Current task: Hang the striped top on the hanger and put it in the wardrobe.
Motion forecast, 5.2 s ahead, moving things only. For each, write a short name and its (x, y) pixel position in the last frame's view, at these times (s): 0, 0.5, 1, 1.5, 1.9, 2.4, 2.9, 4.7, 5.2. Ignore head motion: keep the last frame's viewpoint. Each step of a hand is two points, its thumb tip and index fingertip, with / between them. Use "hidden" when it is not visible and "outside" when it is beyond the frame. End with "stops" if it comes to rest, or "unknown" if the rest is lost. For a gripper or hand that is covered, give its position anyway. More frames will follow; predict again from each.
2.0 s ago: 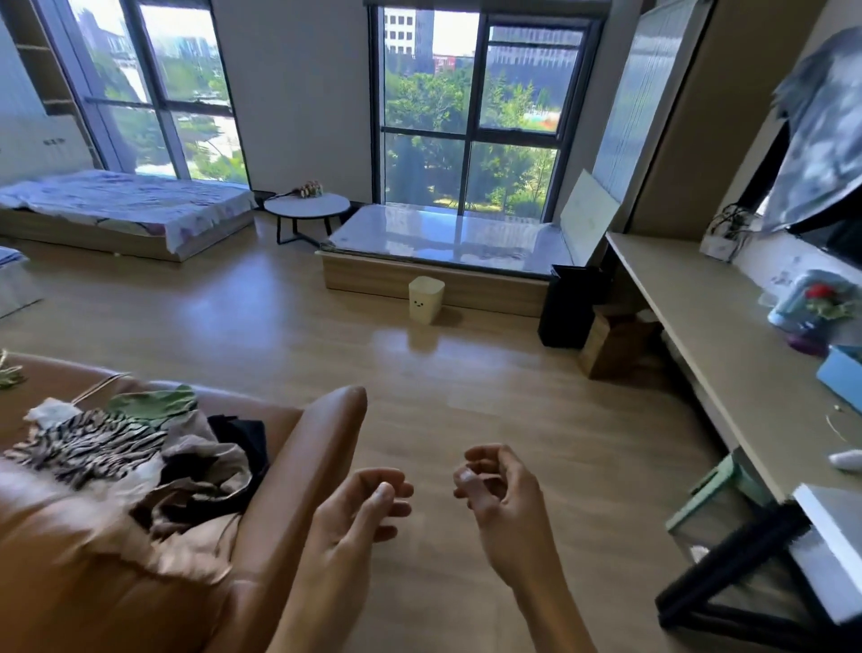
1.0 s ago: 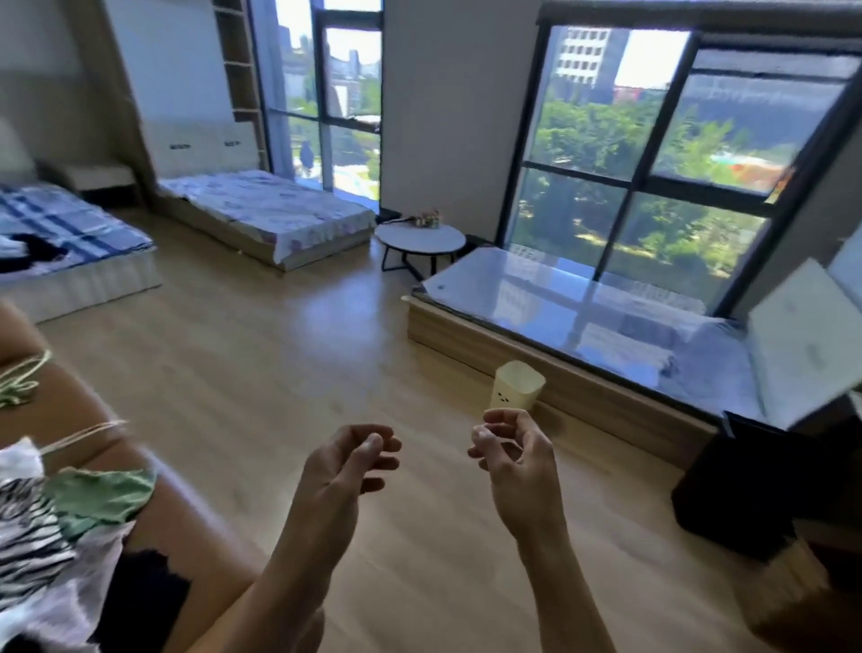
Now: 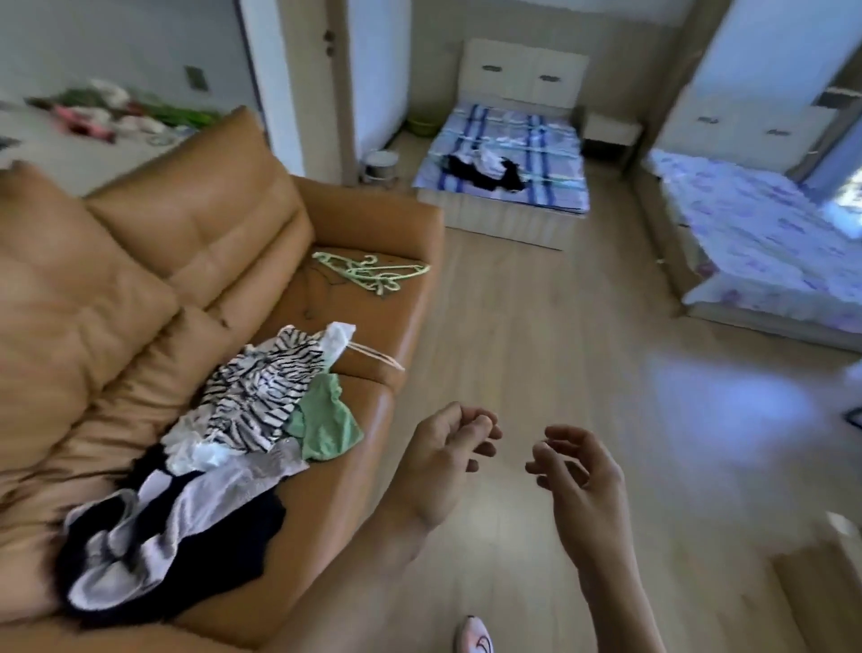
black and white striped top: (263, 386) (263, 386) (263, 386) (263, 386) (263, 386) (256, 372) (267, 330) (301, 329) (303, 281)
blue wire hanger: (321, 287) (321, 287) (321, 287) (321, 287) (321, 287) (321, 287) (321, 287) (302, 268) (280, 208)
left hand: (486, 420)/(501, 426) (397, 287)/(407, 293) (291, 216)/(299, 223) (256, 285)/(264, 286) (272, 325)/(277, 324) (263, 331)/(268, 332) (293, 310)/(282, 306) (309, 292)/(313, 294) (273, 252)/(281, 247)
right hand: (538, 446)/(543, 435) (429, 294)/(427, 287) (329, 243)/(328, 248) (285, 311)/(290, 315) (285, 351)/(294, 338) (279, 331)/(278, 338) (303, 277)/(302, 275) (316, 269)/(312, 272) (296, 213)/(302, 224)

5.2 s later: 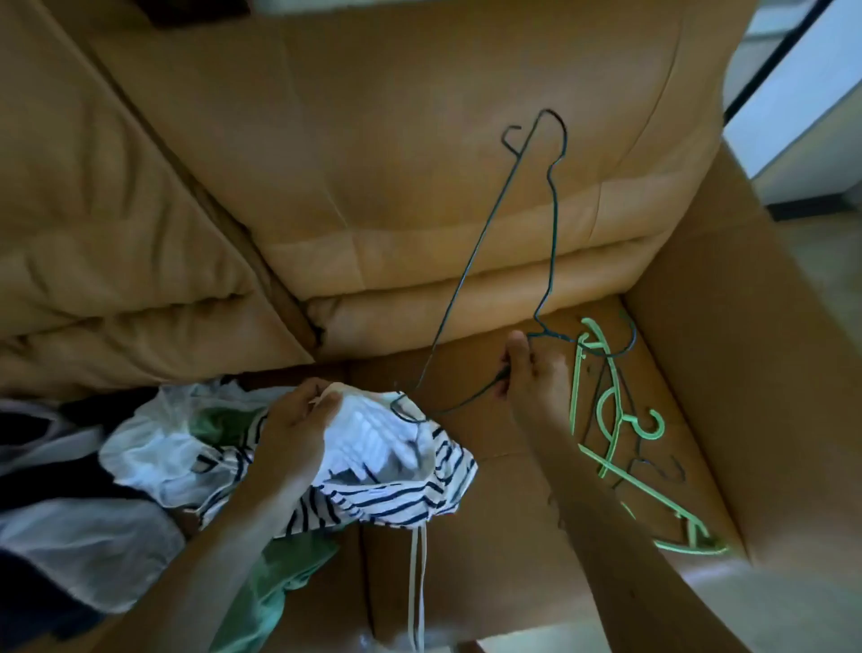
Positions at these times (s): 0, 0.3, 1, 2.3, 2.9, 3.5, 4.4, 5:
black and white striped top: (350, 478) (179, 571) hidden hidden hidden hidden hidden hidden
blue wire hanger: (505, 289) (368, 183) hidden hidden hidden hidden hidden hidden
left hand: (344, 389)/(347, 409) (216, 305)/(190, 295) unknown
right hand: (520, 329)/(499, 367) (453, 279)/(458, 362) unknown

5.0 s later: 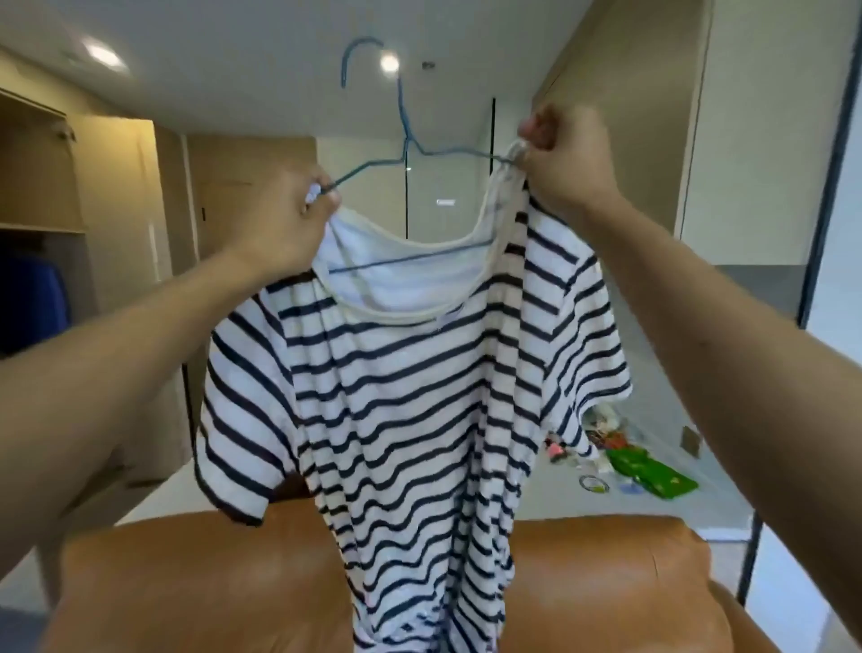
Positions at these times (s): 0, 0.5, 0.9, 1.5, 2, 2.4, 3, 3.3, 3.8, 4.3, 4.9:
black and white striped top: (411, 417) (413, 462) (411, 461) (415, 482) (432, 507) (448, 497) (442, 518) (439, 522) (423, 524) (439, 520) (437, 518)
blue wire hanger: (409, 195) (413, 243) (407, 250) (426, 306) (448, 310) (493, 289) (459, 318) (446, 329) (432, 335) (439, 339) (461, 332)
left hand: (334, 187)/(336, 203) (335, 245)/(328, 267) (334, 255)/(325, 276) (359, 288)/(358, 312) (355, 313)/(348, 331) (296, 308)/(292, 343) (351, 336)/(356, 325) (324, 336)/(334, 321) (295, 343)/(297, 352) (306, 344)/(316, 333) (370, 325)/(364, 329)
right hand: (523, 147)/(519, 138) (531, 286)/(541, 248) (562, 283)/(553, 293) (536, 256)/(553, 297) (532, 285)/(557, 322) (577, 278)/(609, 320) (542, 299)/(573, 338) (534, 309)/(559, 343) (514, 310)/(547, 344) (522, 321)/(554, 354) (538, 322)/(570, 357)

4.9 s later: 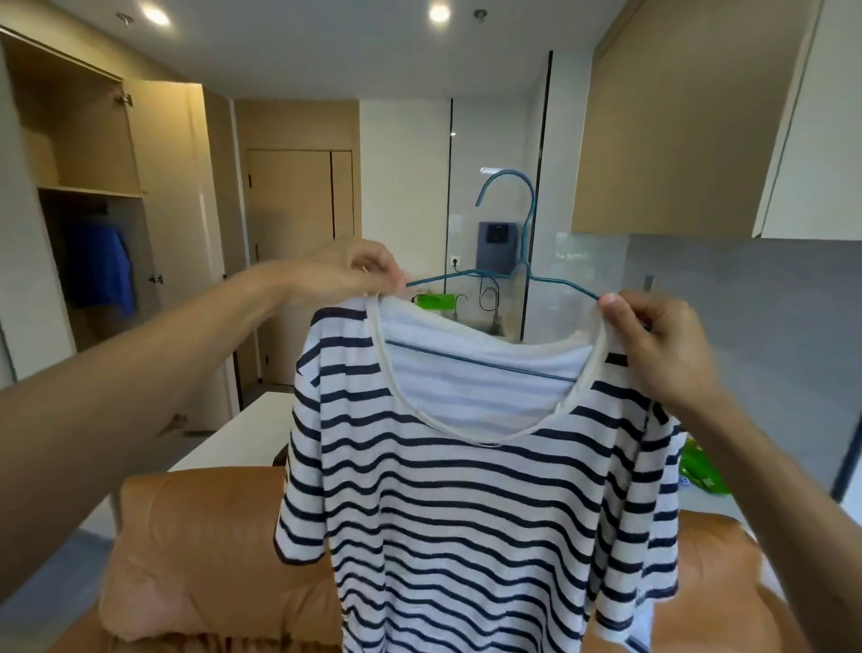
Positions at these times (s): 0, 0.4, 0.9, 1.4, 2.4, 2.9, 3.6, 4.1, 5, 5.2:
black and white striped top: (471, 505) (469, 490) (469, 518) (431, 547) hidden hidden hidden hidden outside outside
blue wire hanger: (509, 303) (483, 268) (485, 285) (367, 320) hidden hidden hidden hidden outside outside
left hand: (407, 290)/(400, 295) (372, 271)/(365, 299) (372, 284)/(362, 311) (252, 335)/(230, 333) unknown
right hand: (601, 294)/(639, 336) (620, 295)/(635, 330) (604, 301)/(602, 325) (486, 318)/(469, 310) unknown

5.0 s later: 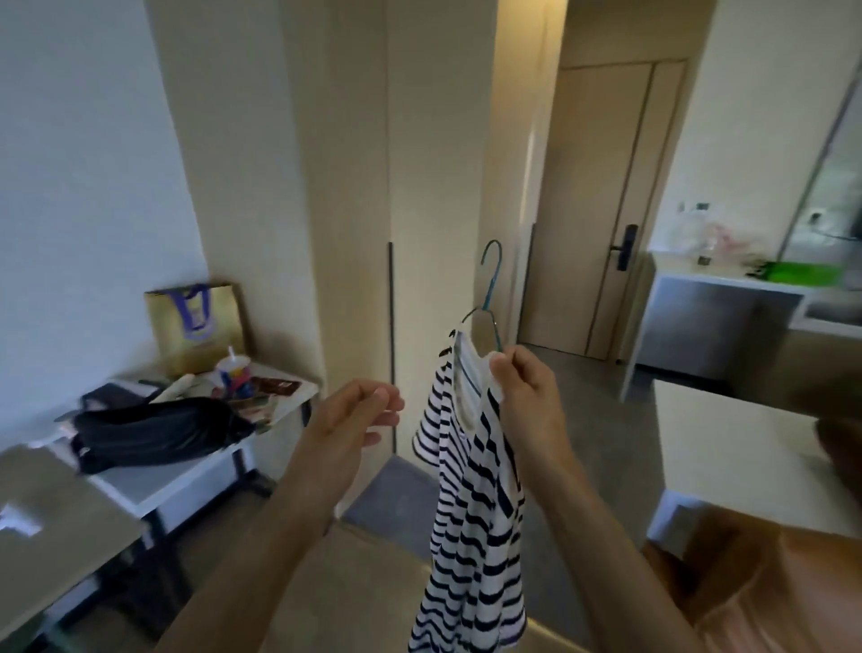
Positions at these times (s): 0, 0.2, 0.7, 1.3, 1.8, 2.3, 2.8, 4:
black and white striped top: (471, 505) (498, 441) (547, 356) (558, 295) (537, 263) (510, 234) (479, 206) (432, 199)
blue wire hanger: (481, 330) (503, 299) (545, 241) (558, 209) (535, 203) (508, 188) (475, 169) (419, 163)
left hand: (377, 390)/(399, 397) (423, 340)/(440, 349) (488, 272)/(499, 278) (529, 237)/(534, 240) (516, 226)/(522, 227) (497, 211)/(501, 212) (475, 189)/(478, 190) (430, 176)/(431, 177)
right hand: (497, 354)/(506, 384) (514, 316)/(518, 342) (555, 247)/(555, 266) (571, 212)/(570, 225) (546, 206)/(546, 216) (516, 191)/(516, 198) (479, 170)/(479, 176) (419, 165)/(418, 167)

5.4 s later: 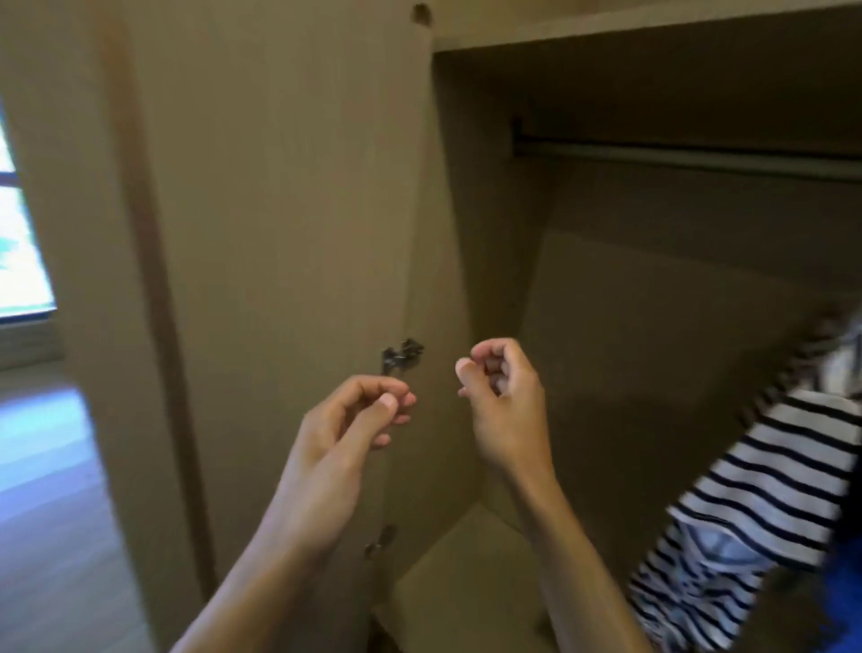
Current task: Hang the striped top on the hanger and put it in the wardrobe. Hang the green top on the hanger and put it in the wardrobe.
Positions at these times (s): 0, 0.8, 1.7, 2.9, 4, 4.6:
left hand: (398, 398)/(412, 394) outside outside outside outside unknown
right hand: (461, 361)/(468, 360) outside outside outside outside unknown

